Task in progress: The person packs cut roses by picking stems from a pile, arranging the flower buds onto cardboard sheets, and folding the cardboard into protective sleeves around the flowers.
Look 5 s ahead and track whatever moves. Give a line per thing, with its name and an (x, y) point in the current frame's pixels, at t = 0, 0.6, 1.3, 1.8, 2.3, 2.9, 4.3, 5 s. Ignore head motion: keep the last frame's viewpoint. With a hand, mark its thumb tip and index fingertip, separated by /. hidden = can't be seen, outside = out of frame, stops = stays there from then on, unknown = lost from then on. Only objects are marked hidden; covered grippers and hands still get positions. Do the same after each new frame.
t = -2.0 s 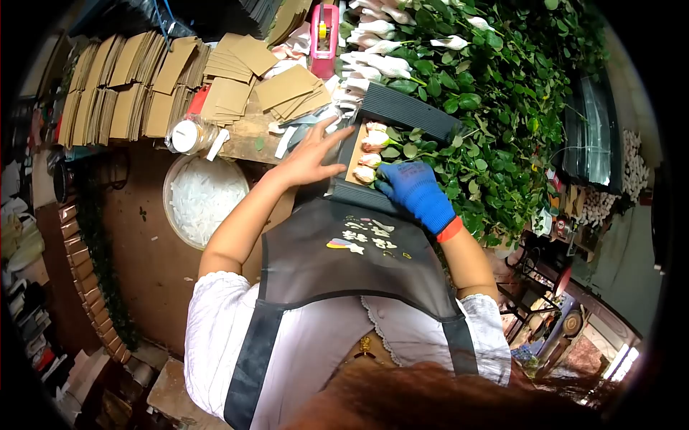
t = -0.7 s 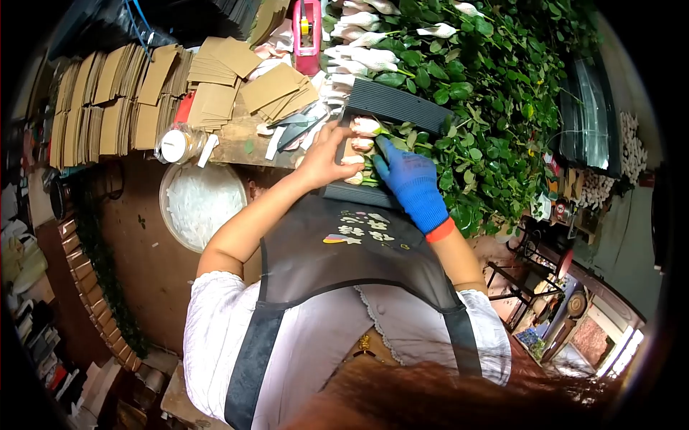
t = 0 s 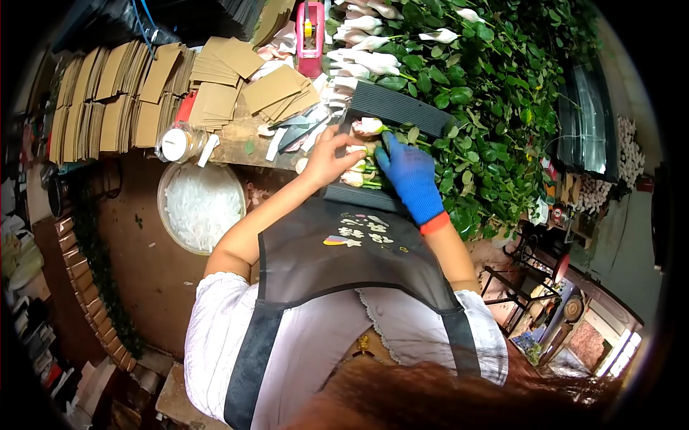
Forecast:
brown cardboard card: (273, 87) (273, 87) (273, 87) (273, 87) (280, 88) (265, 83) (371, 155) (378, 145)
left hand: (360, 158)/(356, 144) (362, 156)/(352, 126) (363, 146)/(355, 134) (347, 142)/(343, 125) (268, 105)/(262, 95) (270, 104)/(249, 78) (361, 183)/(375, 139) (370, 147)/(384, 123)
right hand: (376, 152)/(387, 139) (375, 147)/(381, 143) (371, 133)/(380, 131) (393, 146)/(396, 124) (403, 172)/(413, 146) (384, 169)/(388, 142) (393, 210)/(396, 215) (396, 155)/(399, 149)

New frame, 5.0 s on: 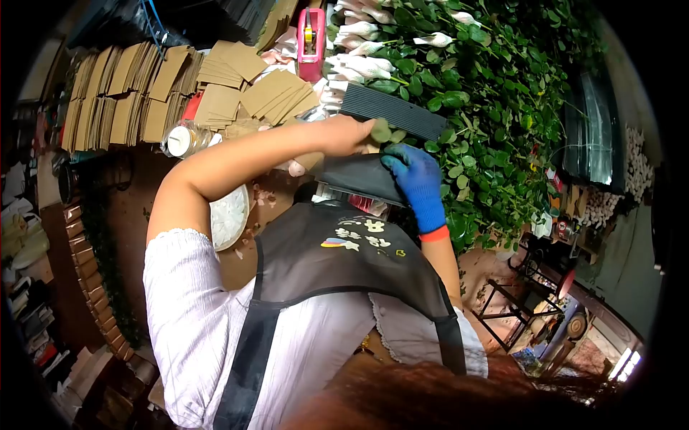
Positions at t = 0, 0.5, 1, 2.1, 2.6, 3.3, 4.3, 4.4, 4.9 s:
black corrugated wrapping sleeve: (381, 153) (371, 152) (366, 155) (362, 157) stops
black stapler: (292, 136) (292, 136) (292, 136) (292, 136) (306, 142) (298, 153) (309, 120) (309, 116) (318, 115)
brown cardboard card: (368, 147) (355, 133) hidden hidden hidden hidden hidden hidden hidden
brown cardboard card: (308, 160) (308, 160) (308, 160) (254, 79) stops
left hand: (362, 149)/(376, 126) (343, 197)/(362, 173) (347, 191)/(362, 173) (280, 122)/(286, 99) (297, 162)/(305, 131) (289, 172)/(282, 150) (301, 111)/(301, 105) (304, 107)/(306, 100) (312, 109)/(313, 104)
right hand: (386, 157)/(390, 152) (398, 118)/(404, 98) (376, 170)/(364, 154) (378, 183)/(365, 158) stops

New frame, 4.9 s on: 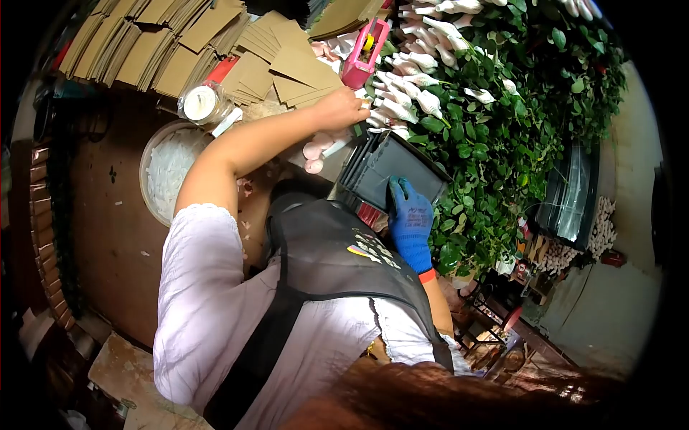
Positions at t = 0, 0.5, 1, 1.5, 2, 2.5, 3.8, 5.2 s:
black corrugated wrapping sleeve: (392, 176) (417, 187) (412, 190) (402, 186) (399, 183) stops
black stapler: (356, 125) (358, 152) (456, 215) (423, 235) (427, 234) (414, 199) (324, 291) (283, 248)
left hand: (353, 117)/(356, 113) (350, 176)/(346, 138) (402, 217)/(437, 179) (401, 213)/(427, 182) (401, 212)/(427, 182) (394, 245)/(411, 209) (315, 249)/(323, 269) (299, 215)/(302, 231)
right hand: (398, 207)/(394, 177) (368, 226)/(403, 181) (436, 222)/(450, 210) (413, 256)/(432, 237) (416, 246)/(430, 236) (413, 233)/(435, 200) (350, 299)/(346, 286) (358, 212)/(365, 213)

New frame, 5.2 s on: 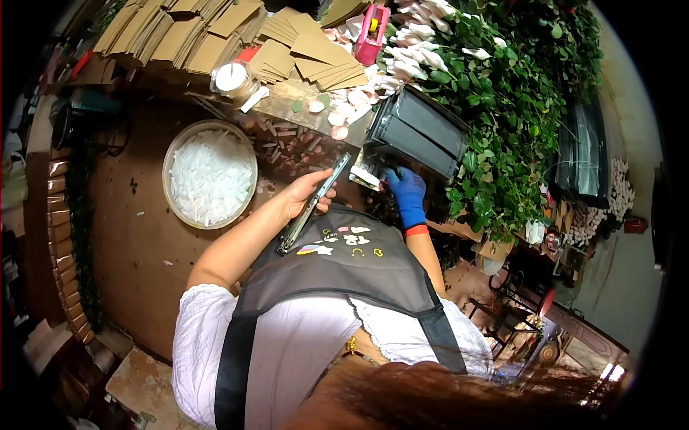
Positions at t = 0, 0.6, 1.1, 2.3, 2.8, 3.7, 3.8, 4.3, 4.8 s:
black stapler: (315, 202) (328, 205) (332, 201) (332, 209) (327, 202) (327, 206) (328, 206) (323, 204) (327, 208)
strips of metal staples: hidden hidden (365, 182) (363, 184) (355, 186) (356, 177) (356, 177) (348, 183) (357, 178)
left hand: (330, 169)/(334, 185) (343, 172)/(346, 187) (359, 185)/(357, 183) (359, 205)/(356, 197) (350, 192)/(348, 186) (349, 195)/(352, 191) (348, 196)/(352, 192) (344, 194)/(346, 190) (343, 173)/(356, 189)
right hand: (386, 170)/(393, 174) (395, 166)/(388, 175) (374, 186)/(367, 176) (372, 176)/(376, 170) (364, 190)/(363, 189) (367, 176)/(369, 173) (365, 176)/(368, 174) (359, 183)/(359, 175) (368, 182)/(365, 182)

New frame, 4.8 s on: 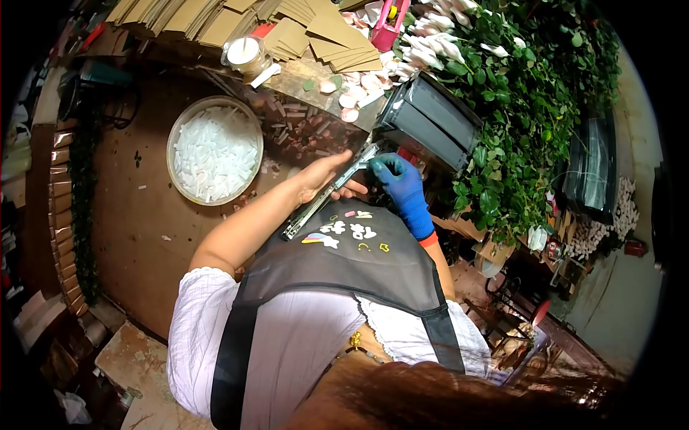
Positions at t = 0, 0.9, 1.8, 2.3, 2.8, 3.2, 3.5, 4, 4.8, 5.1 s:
black stapler: (331, 189) (314, 169) (360, 141) (429, 169) (456, 192) (467, 175) (454, 175) (474, 171) (377, 79) (361, 82)
left hand: (350, 154)/(362, 172) (322, 137)/(332, 151) (363, 126)/(366, 142) (433, 155)/(429, 187) (467, 202)/(453, 193) (438, 151)/(463, 118) (440, 148)/(462, 122) (441, 152)/(462, 123) (390, 83)/(396, 67) (462, 154)/(475, 138)
right hand: (375, 165)/(372, 165) (340, 160)/(348, 152) (399, 129)/(410, 95) (438, 193)/(485, 153) (438, 204)/(449, 182) (463, 189)/(479, 176) (455, 190)/(471, 174) (470, 179)/(477, 176) (508, 179)/(506, 178) (456, 172)/(456, 169)

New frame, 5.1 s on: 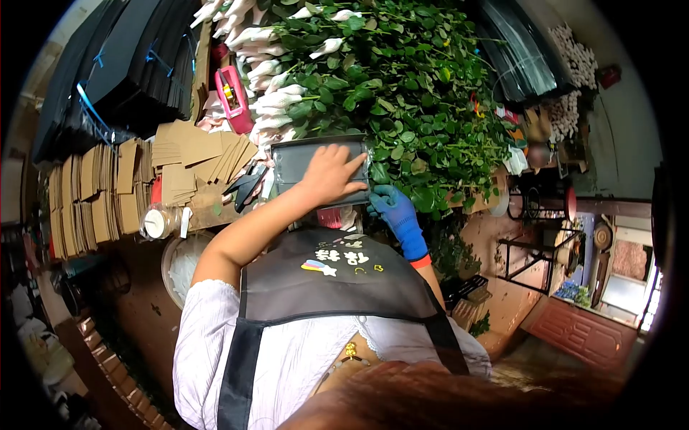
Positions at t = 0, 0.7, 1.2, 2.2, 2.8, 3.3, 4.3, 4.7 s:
black corrugated wrapping sleeve: (321, 172) (316, 174) (306, 172) (316, 172) (297, 170) (307, 172) (323, 172) (331, 172)
left hand: (361, 183)/(363, 157) (336, 153)/(337, 142) (233, 98)/(237, 107) (301, 192)/(279, 199) (235, 116)/(242, 122) (236, 119)/(245, 132) (366, 138)/(385, 112) (381, 138)/(393, 123)
right hand: (372, 196)/(373, 190) (417, 174)/(413, 161) (375, 188)/(366, 182) (368, 194)/(363, 184) (272, 166)/(267, 167) (254, 176)/(260, 179) (369, 213)/(362, 213) (367, 213)/(367, 211)

